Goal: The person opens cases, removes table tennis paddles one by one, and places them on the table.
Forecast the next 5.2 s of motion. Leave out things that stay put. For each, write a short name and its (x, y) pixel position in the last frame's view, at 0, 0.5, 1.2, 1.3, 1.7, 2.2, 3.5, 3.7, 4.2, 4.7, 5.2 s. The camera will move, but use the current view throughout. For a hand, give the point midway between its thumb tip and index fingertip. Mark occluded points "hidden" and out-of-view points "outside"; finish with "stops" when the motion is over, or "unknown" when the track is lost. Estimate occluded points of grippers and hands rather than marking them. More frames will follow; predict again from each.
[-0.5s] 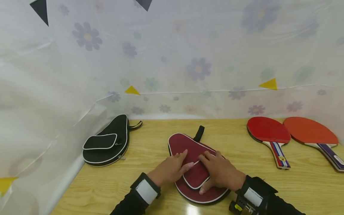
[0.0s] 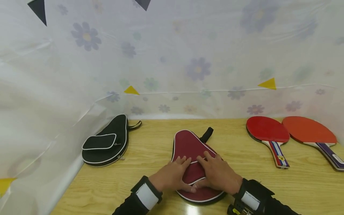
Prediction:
maroon paddle case: (196, 167) (195, 166) (195, 165) (194, 164) (194, 164) (194, 161) (191, 144) stops
left hand: (195, 174) (192, 172) (189, 170) (190, 172) (197, 184) (199, 184) (196, 165) stops
right hand: (197, 174) (196, 172) (196, 170) (197, 170) (203, 186) (203, 183) (199, 163) stops

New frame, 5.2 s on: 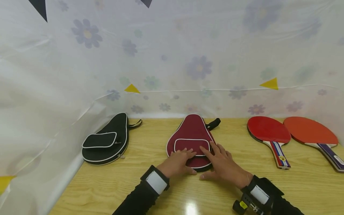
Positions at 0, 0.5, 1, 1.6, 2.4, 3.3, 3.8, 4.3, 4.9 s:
maroon paddle case: (191, 143) (184, 142) (179, 142) (175, 142) (170, 141) (164, 141) (161, 141) (159, 140) (153, 140)
left hand: (197, 163) (189, 162) (184, 162) (178, 161) (172, 160) (166, 159) unknown

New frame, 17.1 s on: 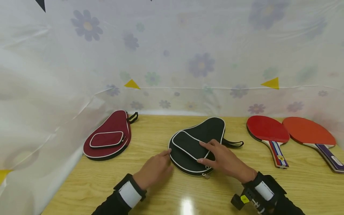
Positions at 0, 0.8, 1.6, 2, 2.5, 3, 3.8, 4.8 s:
black paddle case: (197, 146) (198, 150) (199, 150) (200, 152) (201, 153) (200, 153) (200, 153) (198, 151)
left hand: (172, 164) (171, 154) (169, 151) (168, 147) (169, 144) (167, 146) (170, 177) (166, 174)
right hand: (201, 152) (197, 154) (194, 157) (191, 158) (188, 159) (187, 159) (183, 142) (181, 146)

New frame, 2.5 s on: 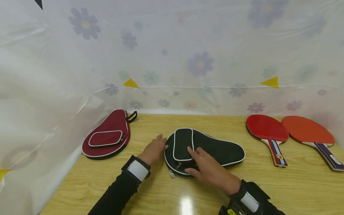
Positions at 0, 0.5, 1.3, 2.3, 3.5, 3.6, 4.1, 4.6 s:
black paddle case: (200, 152) (200, 152) (199, 152) (197, 150) (191, 149) (191, 148) stops
left hand: (168, 143) (166, 145) (169, 176) (166, 173) stops
right hand: (188, 158) (186, 158) (182, 141) (180, 145) (185, 150) (185, 150) (187, 151) (191, 150)

